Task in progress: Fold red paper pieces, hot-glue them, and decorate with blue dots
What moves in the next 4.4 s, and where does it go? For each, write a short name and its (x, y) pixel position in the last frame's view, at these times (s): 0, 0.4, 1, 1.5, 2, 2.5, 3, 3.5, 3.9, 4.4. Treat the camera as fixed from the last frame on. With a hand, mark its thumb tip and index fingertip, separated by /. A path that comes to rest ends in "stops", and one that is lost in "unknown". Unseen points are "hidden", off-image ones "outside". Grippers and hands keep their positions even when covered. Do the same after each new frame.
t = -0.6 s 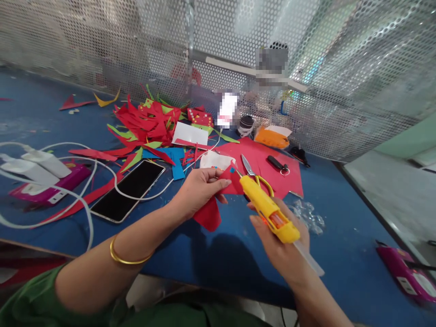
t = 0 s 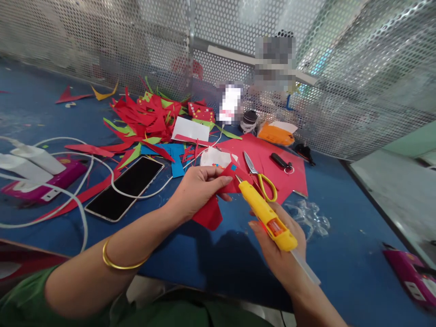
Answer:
yellow hot glue gun: (266, 214) (265, 213) (265, 212) (265, 213) (265, 213) (265, 213) (268, 214) (266, 214) (276, 213) (296, 196)
right hand: (249, 220)/(253, 213) (249, 219)/(252, 213) (249, 216)/(256, 217) (250, 216)/(256, 217) (250, 216)/(257, 218) (251, 218)/(260, 219) (252, 218)/(260, 220) (252, 218)/(259, 219) (257, 216)/(263, 218) (286, 205)/(289, 202)

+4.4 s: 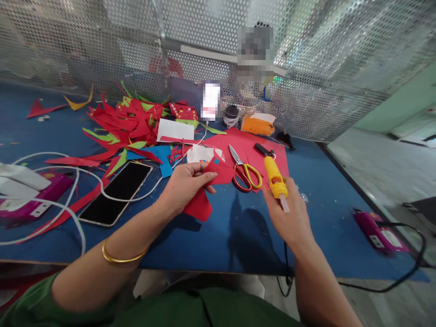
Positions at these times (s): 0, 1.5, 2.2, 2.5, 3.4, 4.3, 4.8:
red paper cutout: (206, 186) (180, 161) (174, 158) (175, 159) (176, 159) (185, 169) (200, 181)
yellow hot glue gun: (275, 179) (298, 199) stops
small blue paper dot: hidden hidden hidden hidden hidden (221, 156) (230, 172)
left hand: (220, 173)/(216, 177) (185, 144)/(184, 148) (179, 142)/(178, 147) (179, 143)/(179, 148) (180, 144)/(180, 147) (195, 152)/(194, 155) (215, 166)/(212, 169)
right hand: (265, 188)/(268, 185) (242, 173)/(238, 172) (211, 164)/(214, 169) (211, 163)/(212, 164) (210, 163)/(209, 165) (221, 155)/(220, 156) (232, 171)/(229, 172)

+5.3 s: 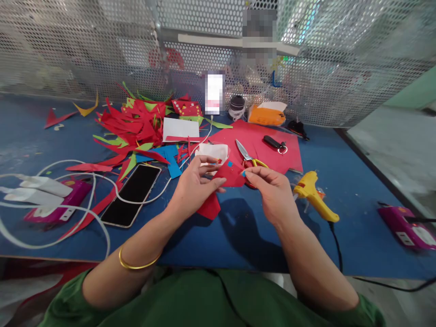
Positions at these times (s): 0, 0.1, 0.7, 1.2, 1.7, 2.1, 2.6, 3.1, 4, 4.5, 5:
red paper cutout: (217, 186) (218, 187) (216, 196) (217, 196) (217, 195) (216, 191) (216, 194) (214, 202) (214, 204) (215, 201) (214, 197)
small blue paper dot: (243, 174) (245, 173) (231, 182) (230, 182) (232, 181) (243, 177) (240, 180) (235, 183) (233, 183) (231, 182) (229, 179)
left hand: (229, 178)/(216, 165) (229, 181)/(218, 174) (230, 183)/(229, 183) (229, 185)/(228, 185) (229, 183)/(228, 184) (228, 181)/(227, 183) (229, 183)/(217, 179) (230, 185)/(230, 184) (233, 186)/(232, 190) (232, 184)/(230, 187) (231, 178)/(229, 179)
right hand: (245, 173)/(242, 173) (247, 173)/(244, 172) (237, 180)/(232, 180) (236, 181)/(232, 181) (237, 179)/(236, 181) (244, 175)/(244, 178) (241, 178)/(243, 182) (241, 181)/(240, 184) (239, 182)/(239, 186) (245, 177)/(246, 175) (239, 180)/(242, 168)

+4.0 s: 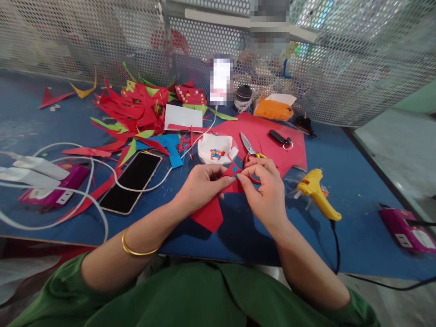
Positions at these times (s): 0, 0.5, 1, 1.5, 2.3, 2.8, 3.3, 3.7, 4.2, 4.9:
red paper cutout: (215, 195) (216, 193) (216, 188) (214, 189) (214, 190) (214, 190) (216, 187) (215, 184) (215, 184) (218, 187)
yellow hot glue gun: (316, 193) (316, 193) (316, 193) (316, 193) (316, 193) (316, 193) (316, 193) (316, 193) (314, 189) (349, 211)
small blue paper dot: (236, 175) (235, 174) (233, 171) (232, 171) (231, 171) (230, 172) (234, 169) (230, 162) (231, 164) (234, 167)
left hand: (237, 178)/(234, 183) (235, 176)/(232, 179) (235, 170)/(232, 171) (237, 170)/(232, 173) (236, 172)/(231, 174) (233, 166)/(229, 171) (203, 142)/(210, 163) (233, 174)/(232, 177) (231, 174)/(231, 177) (233, 176)/(230, 179)
right hand: (242, 174)/(242, 178) (249, 170)/(250, 168) (243, 173)/(246, 160) (241, 176)/(243, 163) (242, 175)/(244, 163) (243, 175)/(245, 162) (247, 173)/(250, 160) (269, 172)/(275, 156) (307, 195)/(315, 189) (317, 215)/(314, 201)

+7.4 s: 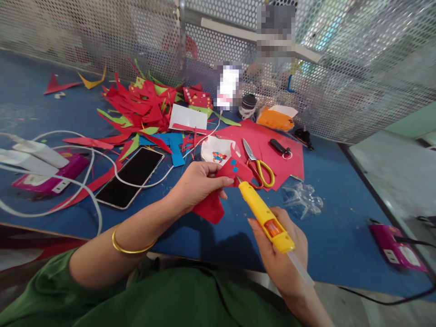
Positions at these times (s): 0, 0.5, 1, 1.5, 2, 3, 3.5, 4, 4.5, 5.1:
red paper cutout: (218, 188) (218, 188) (218, 188) (218, 187) (217, 187) (213, 175) (185, 147) (185, 151) (189, 152) (190, 154)
yellow hot glue gun: (266, 216) (266, 217) (266, 217) (269, 217) (314, 218) (306, 193) (309, 199) stops
small blue paper dot: (236, 170) (235, 170) (235, 169) (235, 169) (235, 169) (229, 154) (190, 119) (191, 122) (195, 124) (196, 125)
left hand: (236, 181)/(232, 182) (235, 181)/(232, 182) (235, 180)/(232, 183) (235, 180)/(232, 182) (236, 180)/(231, 182) (226, 159)/(220, 162) (187, 127)/(182, 133) (188, 130)/(186, 135) (192, 132)/(190, 138) (195, 132)/(192, 139)
right hand: (252, 218)/(260, 221) (252, 219)/(261, 222) (252, 220)/(260, 222) (254, 218)/(262, 221) (290, 220)/(282, 220) (309, 202)/(311, 191) (232, 161)/(227, 162) (219, 157)/(221, 161) unknown

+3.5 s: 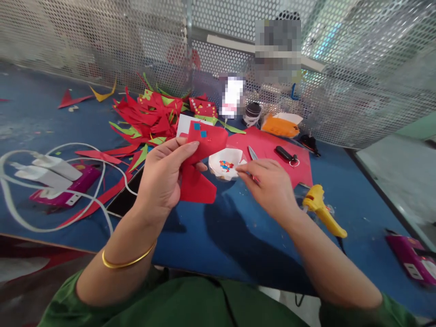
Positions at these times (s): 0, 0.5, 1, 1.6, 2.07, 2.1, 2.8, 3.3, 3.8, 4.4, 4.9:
red paper cutout: (198, 161) (198, 164) (202, 166) (203, 168) (203, 168) (203, 168) (203, 169) (201, 169) (202, 169) (205, 174) (229, 190)
small blue paper dot: (204, 134) (204, 137) (208, 139) (209, 140) (210, 141) (210, 141) (210, 141) (210, 142) (211, 144) (218, 148) (250, 172)
small blue paper dot: hidden hidden hidden hidden hidden hidden hidden hidden hidden (244, 155) (262, 183)
left hand: (200, 142)/(196, 147) (201, 144)/(199, 149) (205, 147)/(203, 152) (208, 147)/(205, 153) (208, 147)/(205, 154) (208, 147)/(205, 154) (210, 148)/(205, 154) (210, 148)/(205, 153) (211, 149)/(206, 153) (216, 150)/(212, 156) (245, 171)/(242, 179)
right hand: (243, 171)/(237, 172) (227, 165)/(229, 170) unknown

